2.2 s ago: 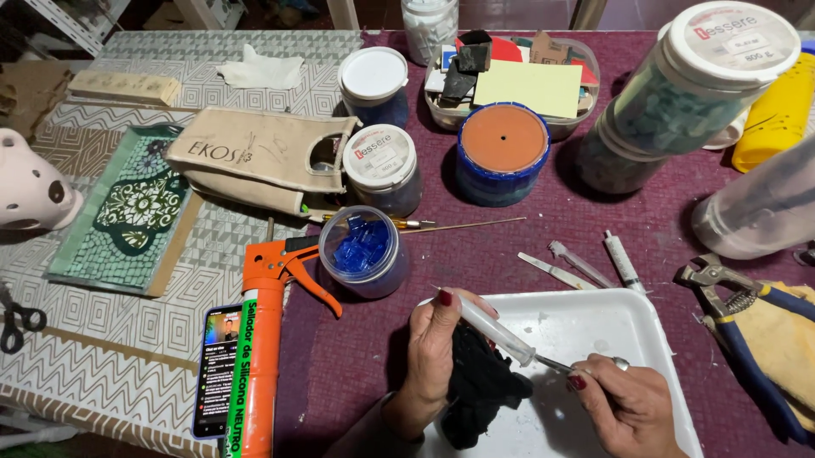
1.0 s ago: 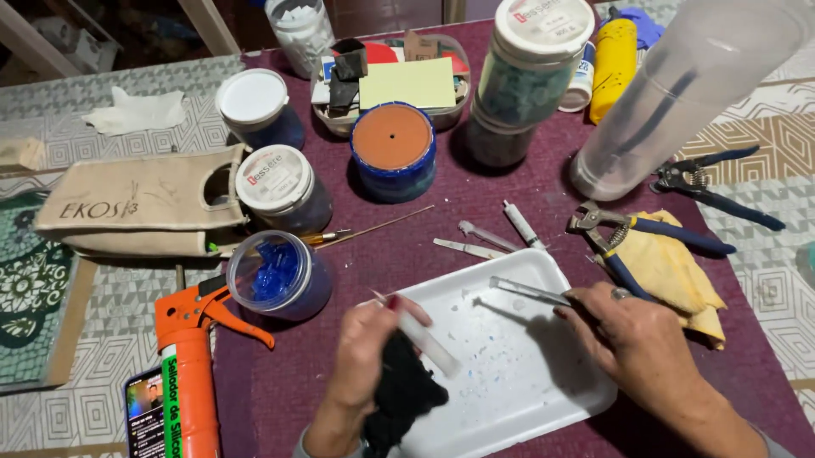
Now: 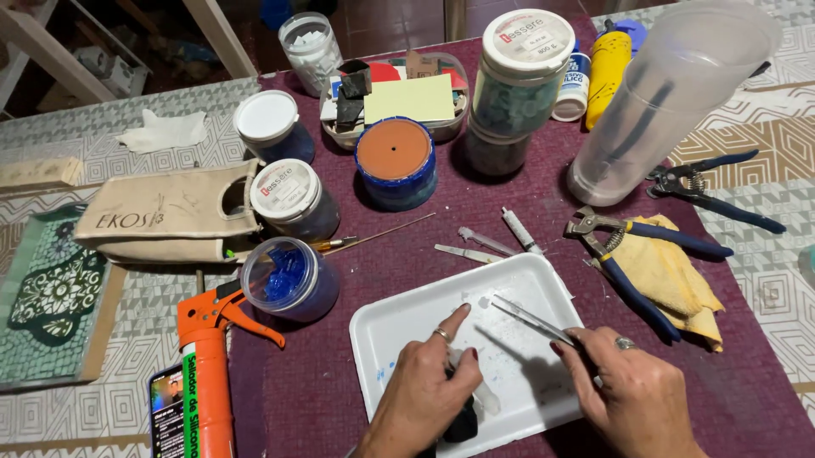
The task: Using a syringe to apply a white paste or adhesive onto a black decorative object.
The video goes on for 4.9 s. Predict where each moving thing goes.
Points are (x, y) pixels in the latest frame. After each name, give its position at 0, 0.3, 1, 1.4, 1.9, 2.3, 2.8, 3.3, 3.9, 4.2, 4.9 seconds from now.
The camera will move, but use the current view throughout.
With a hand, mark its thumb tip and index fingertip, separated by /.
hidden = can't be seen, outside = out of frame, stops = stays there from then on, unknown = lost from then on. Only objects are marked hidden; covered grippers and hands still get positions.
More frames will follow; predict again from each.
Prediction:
translucent curved-tip syringe barrel: (471, 382) (413, 314) (410, 302) (438, 307) (443, 311) (441, 309) (428, 313) (427, 321) (420, 322) (417, 319) (410, 312)
black cloth: (461, 422) (400, 383) (396, 367) (415, 372) (412, 375) (412, 372) (414, 377) (408, 378) (401, 377) (400, 375) (400, 369)
long metal tweezers: (540, 324) (557, 319) (500, 326) (500, 320) (485, 316) (484, 318) (479, 330) (480, 341) stops
left hand: (469, 360)/(465, 317) (380, 291)/(403, 295) (374, 277)/(388, 288) (403, 289)/(409, 301) (414, 298)/(413, 306) (412, 297)/(413, 297) (403, 305)/(433, 304) (397, 306)/(423, 311) (391, 303)/(421, 312) (388, 299)/(417, 309) (383, 293)/(409, 300)
right hand: (570, 347)/(575, 334) (595, 345)/(590, 325) (536, 341)/(537, 330) (516, 327)/(521, 312) (500, 324)/(494, 303) (503, 329)/(496, 321) (491, 343)/(480, 346) (487, 351)/(489, 364) (489, 352)/(486, 357) (491, 353)/(485, 354) (499, 351)/(494, 355)

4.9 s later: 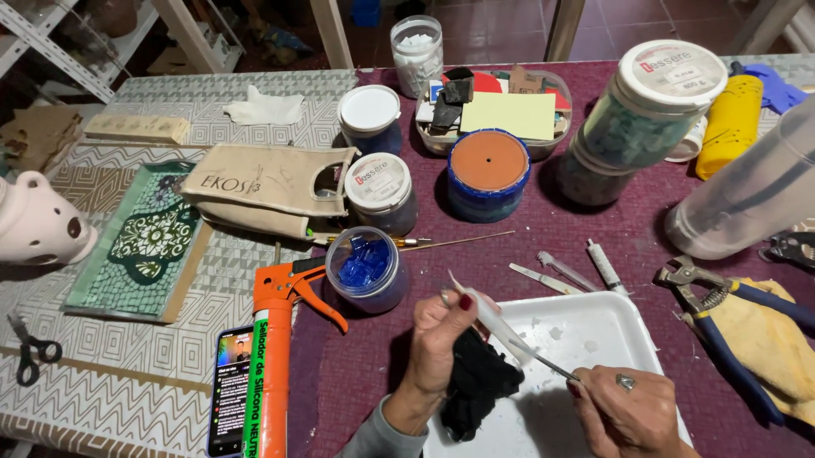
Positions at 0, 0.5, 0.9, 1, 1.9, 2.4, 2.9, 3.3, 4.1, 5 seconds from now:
translucent curved-tip syringe barrel: (497, 327) (477, 303) (483, 304) (492, 310) (538, 339) (540, 352) (536, 342) (530, 342) (529, 342) (521, 337)
black cloth: (478, 383) (477, 368) (485, 374) (486, 375) (495, 388) (496, 393) (497, 390) (500, 387) (501, 388) (493, 384)
long metal tweezers: (558, 369) (564, 360) (564, 358) (560, 358) (573, 364) (562, 376) (568, 368) (573, 374) stops
left hand: (472, 301)/(496, 314) (456, 291)/(474, 289) (477, 302)/(489, 297) (485, 308)/(497, 303) (508, 313)/(528, 326) (516, 326)/(534, 339) (507, 319)/(533, 332) (501, 314)/(528, 334) (499, 311)/(528, 332) (491, 305)/(517, 329)
right hand: (578, 389)/(574, 392) (590, 380)/(589, 385) (588, 376)/(589, 373) (589, 376)/(590, 375) (586, 373)/(580, 349) (578, 386)/(571, 394) (579, 379)/(576, 392) (577, 382)/(572, 394) (586, 381)/(595, 393) (588, 380)/(597, 384)

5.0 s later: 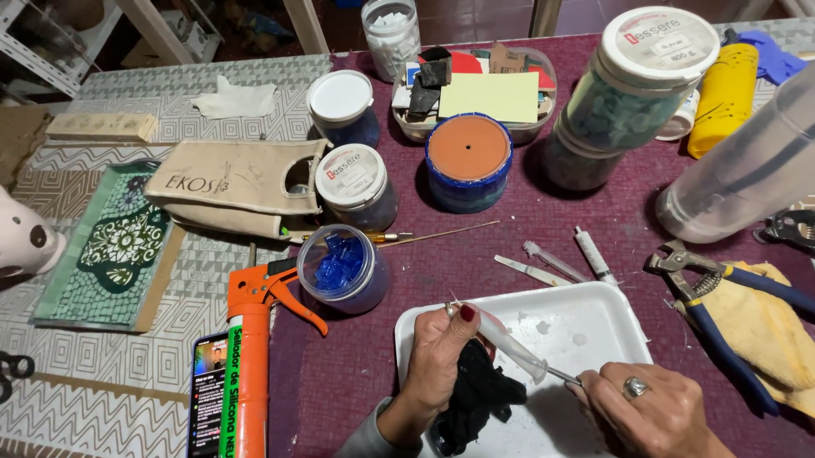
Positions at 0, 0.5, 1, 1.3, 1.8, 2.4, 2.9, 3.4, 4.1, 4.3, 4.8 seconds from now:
translucent curved-tip syringe barrel: (506, 342) (501, 336) (494, 332) (490, 329) (466, 305) (521, 332) (512, 342) (510, 346) (504, 346) stops
black cloth: (478, 394) (475, 390) (473, 387) (472, 385) (464, 373) (492, 394) (485, 397) (483, 396) (479, 397) stops
long metal tweezers: (564, 377) (565, 372) (563, 373) (562, 374) (561, 360) (571, 358) (554, 370) (557, 374) (555, 380) stops
left hand: (472, 309)/(501, 333) (465, 303)/(494, 325) (457, 298)/(483, 328) (455, 293)/(482, 322) (428, 283)/(464, 299) (488, 312)/(511, 325) (484, 317)/(508, 333) (475, 314)/(507, 336) (471, 315)/(501, 335) (469, 314)/(497, 335) (465, 313)/(495, 334)
right hand: (579, 380)/(589, 383) (581, 374)/(585, 385) (584, 377)/(592, 395) (585, 378)/(588, 391) (591, 372)/(595, 375) (576, 370)/(570, 362) (566, 382)/(561, 395) (568, 384)/(562, 394) (568, 390)/(569, 404) stops

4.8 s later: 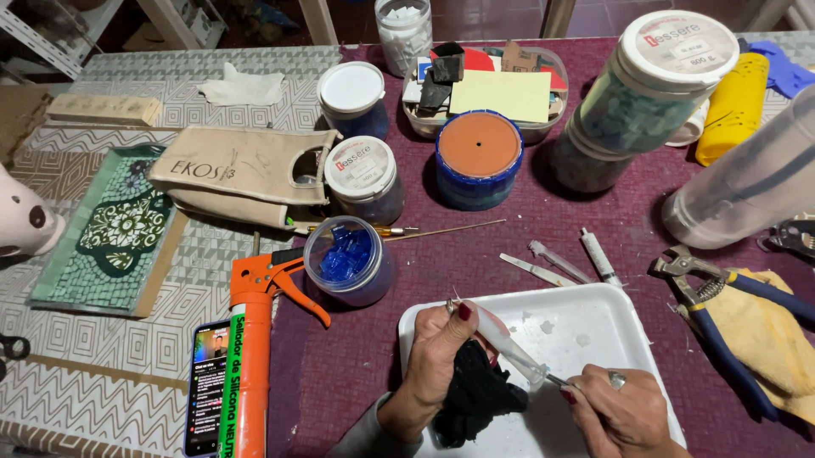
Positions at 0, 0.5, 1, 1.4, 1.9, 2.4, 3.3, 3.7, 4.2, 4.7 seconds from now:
translucent curved-tip syringe barrel: (504, 345) (502, 343) (427, 297) (425, 296) (462, 307) (461, 299) (503, 313) (501, 328) (489, 326) (491, 314)
black cloth: (478, 393) (476, 391) (434, 361) (432, 361) (447, 364) (447, 359) (473, 370) (467, 376) (459, 373) (470, 371)
long metal tweezers: (559, 382) (559, 379) (566, 331) (556, 336) (544, 343) stops
flat whitish scraper tool: (537, 270) (537, 270) (537, 270) (537, 270) (527, 268) (534, 243) (549, 323) (531, 346) (538, 363) (547, 339)
left hand: (471, 311)/(500, 333) (466, 305)/(500, 331) (397, 275)/(425, 284) (391, 271)/(421, 277) (438, 283)/(456, 289) (428, 277)/(447, 281) (469, 300)/(485, 298) (477, 320)/(490, 314) (465, 307)/(479, 308) (461, 298)/(479, 297)
right hand: (570, 392)/(568, 404) (572, 393)/(570, 403) (582, 356)/(580, 347) (560, 361)/(550, 331) (560, 273)/(564, 270) (565, 277)/(553, 248) (577, 335)/(570, 314) (553, 369)/(535, 345) (549, 352)/(519, 360) (557, 341)/(566, 341)

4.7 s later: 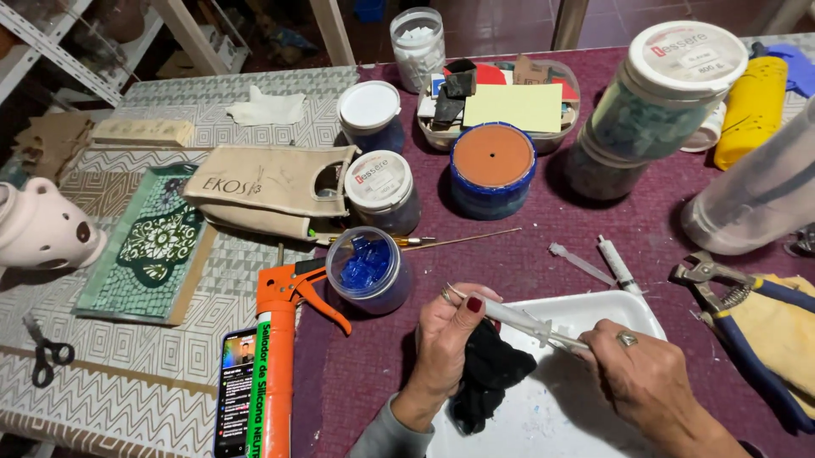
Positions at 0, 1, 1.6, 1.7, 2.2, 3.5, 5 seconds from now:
translucent curved-tip syringe barrel: (509, 317) (506, 322) (511, 325) (511, 329) (507, 324) (507, 325) (513, 333)
flat whitish scraper tool: (565, 342) (544, 348) (547, 352) (551, 360) (555, 358) (560, 358) (564, 376)
left hand: (479, 301)/(497, 301) (477, 298)/(494, 303) (485, 304)/(500, 310) (485, 308)/(499, 311) (481, 305)/(495, 305) (475, 305)/(493, 305) (484, 309)/(500, 317)
right hand: (577, 346)/(585, 346) (578, 371)/(571, 343) (574, 372)/(563, 350) (572, 386)/(555, 356) (579, 377)/(586, 312) (572, 387)/(579, 332) (574, 383)/(590, 381)

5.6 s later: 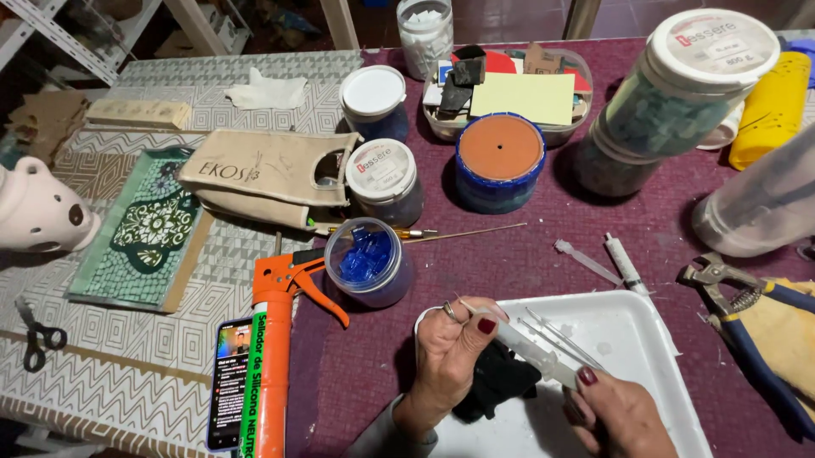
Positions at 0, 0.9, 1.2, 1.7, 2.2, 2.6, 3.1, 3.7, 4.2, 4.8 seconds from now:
translucent curved-tip syringe barrel: (516, 340) (520, 347) (517, 347) (521, 341) (524, 354) (522, 355) (516, 328) (519, 344) (514, 333) (522, 347)
black cloth: (497, 380) (493, 388) (490, 388) (493, 391) (497, 391) (497, 397) (494, 383) stops
flat whitish scraper tool: (560, 373) (551, 376) (547, 378) (563, 375) (553, 385) (558, 391) (557, 358) (555, 370) (562, 368) (558, 379)
left hand: (491, 324)/(505, 326) (494, 324)/(507, 328) (490, 322)/(504, 324) (488, 314)/(508, 320) (494, 322)/(510, 330) (493, 333)/(515, 335) (484, 306)/(500, 312) (489, 323)/(508, 327) (483, 309)/(499, 315) (489, 318)/(505, 327)
right hand: (586, 381)/(585, 422) (571, 380)/(560, 415) (567, 384)/(552, 417) (581, 377)/(584, 383) (560, 397)/(566, 433) (573, 392)/(589, 422) (580, 368)/(577, 352) (578, 376)/(573, 417) (554, 390)/(578, 360) (569, 390)/(570, 424)

